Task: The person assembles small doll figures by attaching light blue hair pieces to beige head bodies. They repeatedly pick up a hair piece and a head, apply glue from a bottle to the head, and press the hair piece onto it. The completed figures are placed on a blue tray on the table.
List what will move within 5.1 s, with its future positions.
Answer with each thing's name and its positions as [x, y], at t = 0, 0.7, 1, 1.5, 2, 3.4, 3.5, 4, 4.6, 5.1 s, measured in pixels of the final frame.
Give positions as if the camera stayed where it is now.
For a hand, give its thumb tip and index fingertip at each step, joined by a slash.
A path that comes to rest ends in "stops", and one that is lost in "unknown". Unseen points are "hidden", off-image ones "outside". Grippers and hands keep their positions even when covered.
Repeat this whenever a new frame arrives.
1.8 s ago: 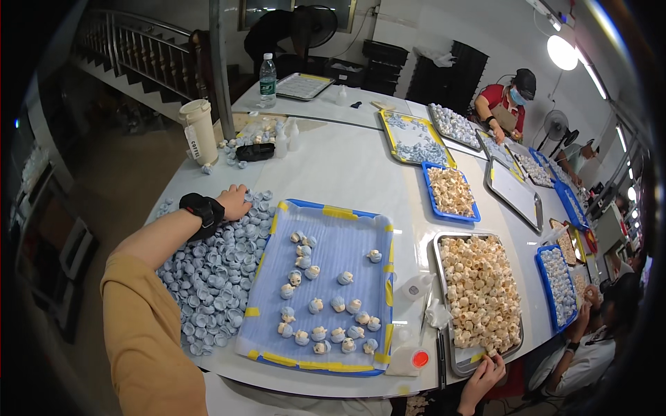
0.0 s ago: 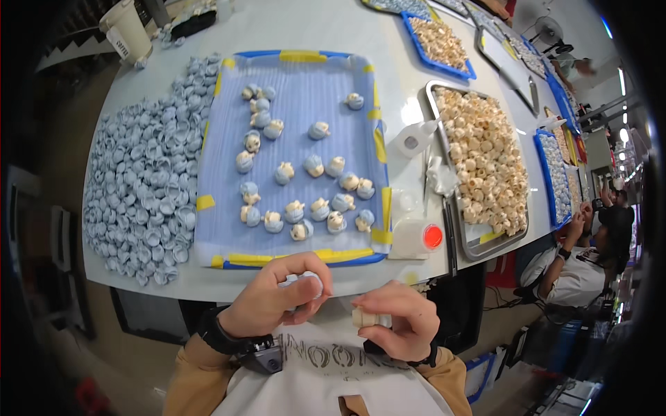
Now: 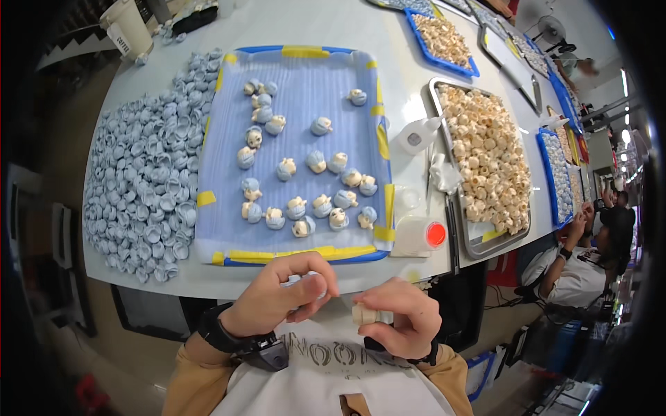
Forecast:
bunch of light blue hair pieces: [304, 283] [322, 287] [324, 298] [310, 295] [320, 302] [343, 304] [340, 305] [322, 313] [211, 277] [258, 292]
beige doll head: [364, 314] [340, 309] [354, 297] [464, 251] [440, 238] [366, 304] [359, 304] [342, 297] [298, 235] [287, 235]
left hand: [318, 276]/[330, 292] [328, 280]/[348, 275] [343, 308]/[359, 275] [305, 278]/[327, 301] [315, 285]/[331, 312] [339, 289]/[357, 304] [337, 291]/[354, 303] [327, 280]/[345, 311] [201, 251]/[222, 238] [254, 284]/[275, 274]
right hand: [355, 329]/[366, 304] [350, 313]/[351, 301] [355, 309]/[361, 288] [457, 268]/[473, 248] [444, 248]/[449, 231] [372, 315]/[378, 297] [366, 315]/[370, 296] [344, 313]/[356, 280] [296, 261]/[311, 226] [452, 170]/[459, 140]

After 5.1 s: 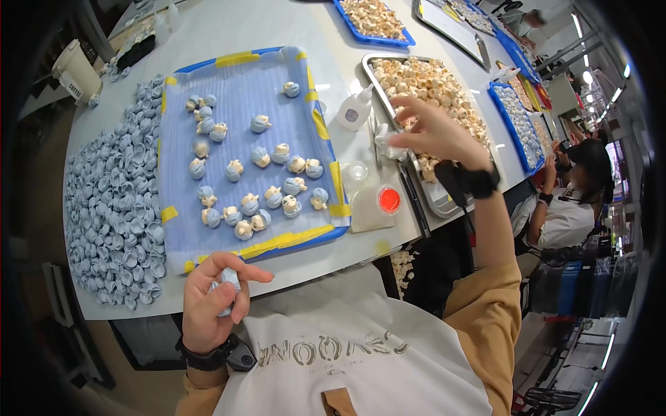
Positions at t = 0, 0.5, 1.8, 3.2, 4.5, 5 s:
white glue squeeze bottle: [354, 110] [436, 133] [441, 219] [395, 137] [356, 125] [356, 125]
bunch of light blue hair pieces: [226, 288] [231, 295] [238, 289] [233, 287] [257, 296] [298, 307]
beige doll head: hidden hidden hidden hidden [458, 179] [337, 306]
left hand: [219, 280]/[239, 269] [209, 275]/[246, 276] [221, 274]/[253, 273] [217, 271]/[250, 269] [265, 310]/[269, 283] [304, 317]/[319, 299]
right hand: [393, 134]/[397, 105] [428, 136]/[430, 120] [437, 229]/[438, 203] [396, 148]/[403, 130] [455, 177]/[461, 168] [347, 319]/[344, 300]

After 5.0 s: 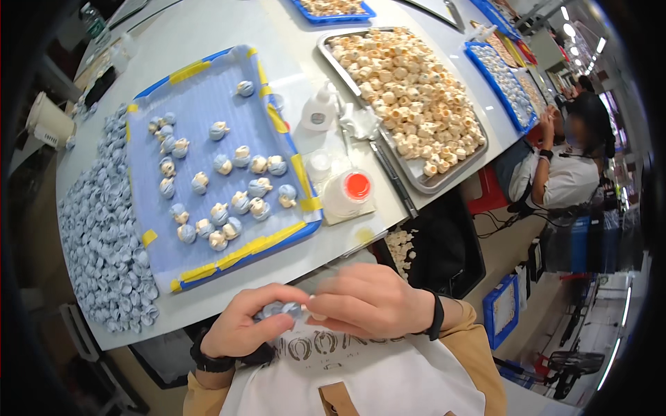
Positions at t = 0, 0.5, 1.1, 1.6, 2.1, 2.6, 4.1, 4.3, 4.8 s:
bunch of light blue hair pieces: [281, 311] [284, 304] [266, 295] [266, 288] [256, 299] [180, 306] [278, 316] [278, 317] [256, 292]
beige doll head: [315, 309] [342, 252] [369, 188] [379, 197] [301, 292] hidden [247, 217] stops
beige doll head: hidden hidden hidden hidden hidden hidden [300, 283] [294, 279] [386, 194]
left hand: [287, 321]/[302, 301] [290, 310]/[305, 295] [278, 306]/[287, 282] [272, 296]/[278, 266] [295, 310]/[285, 280] [152, 277]/[178, 295] [301, 324]/[302, 270] [302, 329]/[304, 275] [274, 303]/[270, 265]
right hand: [329, 320]/[319, 303] [326, 310]/[311, 291] [378, 196]/[371, 178] [376, 216]/[379, 196] [308, 305]/[292, 276] [257, 256]/[257, 228] [306, 296]/[293, 267] [308, 293]/[292, 268] [388, 206]/[379, 179]

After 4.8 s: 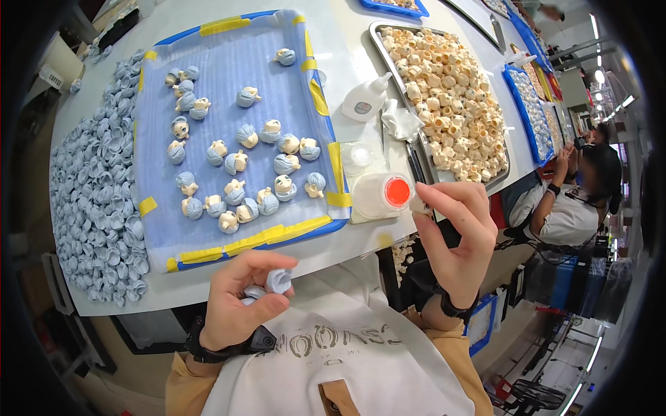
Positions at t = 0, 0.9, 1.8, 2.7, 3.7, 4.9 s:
bunch of light blue hair pieces: [267, 287] [273, 278] [269, 291] [230, 290] [252, 264] [266, 278]
beige doll head: [420, 204] [404, 194] [314, 287] [267, 279] [216, 197] [216, 197]
beige doll head: hidden hidden hidden hidden [487, 177] [413, 196]
left hand: [287, 302]/[286, 259] [279, 288]/[290, 252] [306, 310]/[289, 272] [238, 279]/[247, 278] [241, 266]/[265, 244] [265, 284]/[279, 243]
right hand: [423, 218]/[425, 190] [414, 207]/[409, 186] [328, 298]/[318, 277] [252, 294]/[256, 257] [483, 183]/[493, 173] [417, 207]/[425, 190]

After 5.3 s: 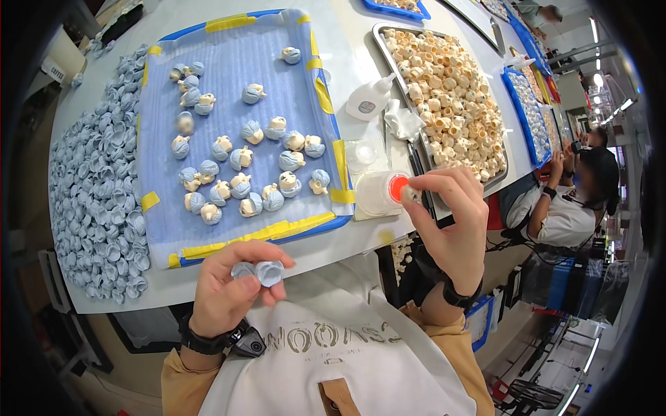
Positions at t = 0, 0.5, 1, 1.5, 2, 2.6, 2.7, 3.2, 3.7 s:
bunch of light blue hair pieces: [258, 274] [275, 263] [268, 284] [251, 282] [194, 255] [274, 292] [271, 288] [296, 294] [292, 283]
beige doll head: [410, 193] [374, 259] [306, 290] [287, 282] [294, 205] [302, 200] stops
beige doll head: hidden hidden hidden hidden [463, 184] [460, 184] [470, 186] [332, 266] [323, 276]
left hand: [254, 279]/[271, 244] [284, 278]/[289, 241] [289, 304]/[289, 269] [275, 280]/[279, 249] [197, 257]/[195, 224] [270, 310]/[295, 285] [269, 307]/[296, 276] [293, 311]/[303, 279] [279, 290]/[302, 267]
right hand: [414, 200]/[420, 189] [370, 271]/[387, 249] [322, 302]/[318, 280] [285, 300]/[284, 258] [279, 230]/[277, 195] [454, 186]/[464, 177] [462, 188]/[472, 177] [328, 287]/[326, 279] [322, 292]/[315, 273]

